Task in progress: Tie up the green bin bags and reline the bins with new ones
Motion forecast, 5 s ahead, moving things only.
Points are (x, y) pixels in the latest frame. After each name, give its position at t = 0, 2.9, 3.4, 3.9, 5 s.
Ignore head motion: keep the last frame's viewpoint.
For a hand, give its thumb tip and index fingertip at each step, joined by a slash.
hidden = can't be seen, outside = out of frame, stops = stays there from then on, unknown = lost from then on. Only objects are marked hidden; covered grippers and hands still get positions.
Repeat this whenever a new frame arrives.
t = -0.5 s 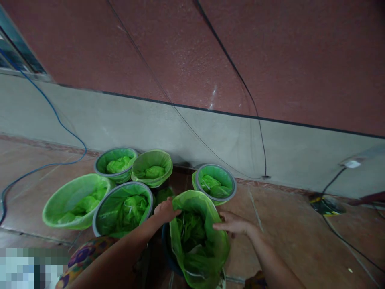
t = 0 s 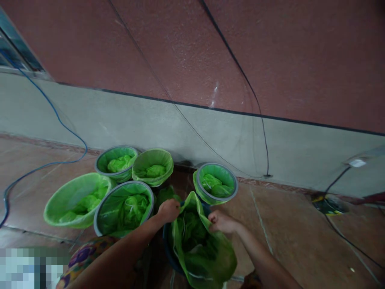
filled green drawstring bin bag: (200, 241) (197, 233) (197, 233) (195, 231) (197, 224)
left hand: (177, 209)/(179, 214) (170, 201)/(171, 203) (171, 199)/(169, 201) (166, 208)/(167, 209) (173, 200)/(174, 202)
right hand: (211, 233)/(211, 230) (219, 211)/(220, 216) (224, 227)/(222, 215) (216, 208)/(215, 210) unknown

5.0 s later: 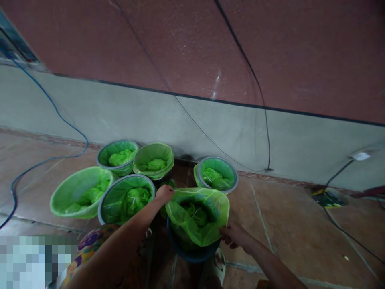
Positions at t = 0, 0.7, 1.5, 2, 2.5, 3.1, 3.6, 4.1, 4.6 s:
filled green drawstring bin bag: (197, 215) (192, 225) (192, 227) (191, 230) (190, 228) stops
left hand: (173, 192)/(174, 194) (201, 183)/(205, 178) (206, 198)/(207, 204) (208, 206)/(205, 212) (203, 198)/(203, 207) (201, 204)/(205, 207) (202, 203)/(203, 201) (200, 200)/(201, 203) (193, 198)/(192, 203)

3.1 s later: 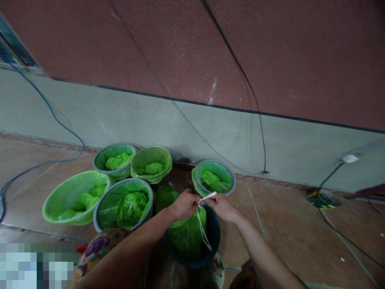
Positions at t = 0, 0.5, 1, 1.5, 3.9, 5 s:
left hand: (200, 208)/(204, 211) (201, 206)/(202, 205) (199, 204)/(199, 207) (191, 202)/(191, 207) (195, 197)/(196, 205) (191, 206)/(194, 203)
right hand: (203, 205)/(204, 209) (203, 209)/(198, 206) (207, 201)/(204, 202) (223, 204)/(219, 205) (198, 205)/(193, 206) (195, 210)/(196, 207)

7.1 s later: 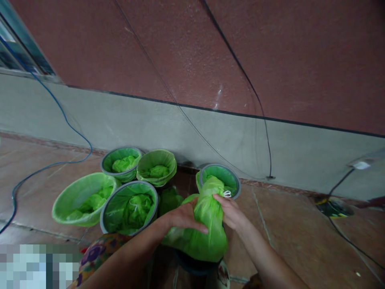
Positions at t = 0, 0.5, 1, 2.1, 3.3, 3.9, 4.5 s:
filled green drawstring bin bag: hidden (200, 225) (189, 238) (179, 180) hidden hidden hidden
empty green bin bag: hidden hidden hidden hidden (169, 195) (178, 177) (175, 192)

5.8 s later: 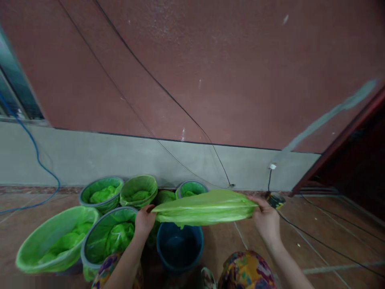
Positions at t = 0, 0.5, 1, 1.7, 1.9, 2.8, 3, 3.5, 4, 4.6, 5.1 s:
empty green bin bag: (205, 209) (197, 215) (202, 194) (187, 215) (189, 221) (191, 246) (191, 250) (199, 239) (217, 218) (211, 220) (236, 222)
left hand: (156, 212)/(157, 207) (169, 211)/(167, 202) (143, 215)/(146, 204) (147, 214)/(149, 206) (151, 215)/(154, 205) (170, 212)/(172, 197) (175, 210)/(174, 193) (192, 223)/(191, 212) (173, 232)/(175, 235) (150, 250)/(151, 244) (217, 234)/(219, 221)
right hand: (255, 209)/(246, 199) (234, 214)/(236, 223) unknown

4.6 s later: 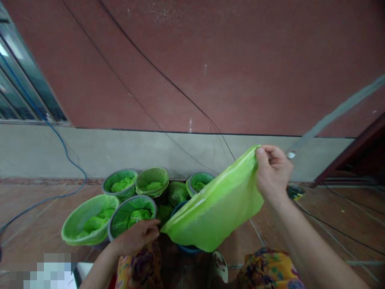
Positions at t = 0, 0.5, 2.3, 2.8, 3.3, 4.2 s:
empty green bin bag: (218, 205) (241, 205) hidden (134, 277) (139, 280) (161, 254)
left hand: (162, 229)/(163, 225) (223, 217)/(226, 206) unknown
right hand: (259, 149)/(256, 151) (229, 143)/(227, 147) (168, 210)/(174, 204) (160, 249)/(158, 243) (183, 226)/(182, 223) (219, 215)/(211, 203)

